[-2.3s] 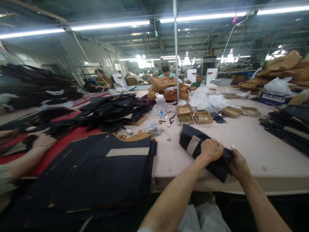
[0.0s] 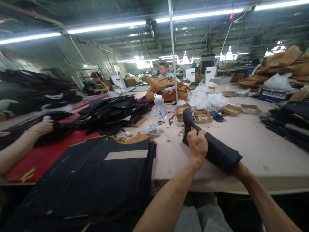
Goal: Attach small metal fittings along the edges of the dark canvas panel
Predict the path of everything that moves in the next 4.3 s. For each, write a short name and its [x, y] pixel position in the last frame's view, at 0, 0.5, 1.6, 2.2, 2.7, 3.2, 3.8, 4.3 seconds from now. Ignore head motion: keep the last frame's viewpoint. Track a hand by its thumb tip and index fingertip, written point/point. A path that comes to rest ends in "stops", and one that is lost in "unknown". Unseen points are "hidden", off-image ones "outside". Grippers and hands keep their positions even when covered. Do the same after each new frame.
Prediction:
dark canvas panel with beige pocket and olive lining: [211, 146] [197, 160] [195, 162] [193, 167] [202, 163] [201, 163] [208, 152] [211, 153]
left hand: [203, 130]/[203, 139] [177, 158]/[178, 166] [171, 168]/[172, 177] [170, 176]/[175, 179] [181, 177]/[185, 182] [183, 176]/[182, 186] [201, 146]/[200, 153] [219, 138]/[216, 140]
right hand: [224, 159]/[215, 152] [222, 184]/[211, 165] [220, 161]/[210, 154] [229, 161]/[217, 148] [230, 146]/[229, 139] [245, 142]/[237, 133] [209, 168]/[202, 157] unknown

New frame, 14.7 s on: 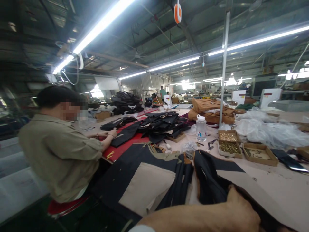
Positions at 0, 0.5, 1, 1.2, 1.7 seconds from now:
dark canvas panel with beige pocket and tan lining: [227, 187] [245, 196] [241, 195] [237, 193] [237, 194]
left hand: outside/[252, 231] [254, 216]/[258, 197] [270, 222]/[275, 215] [271, 226]/[276, 223] [266, 214]/[270, 214]

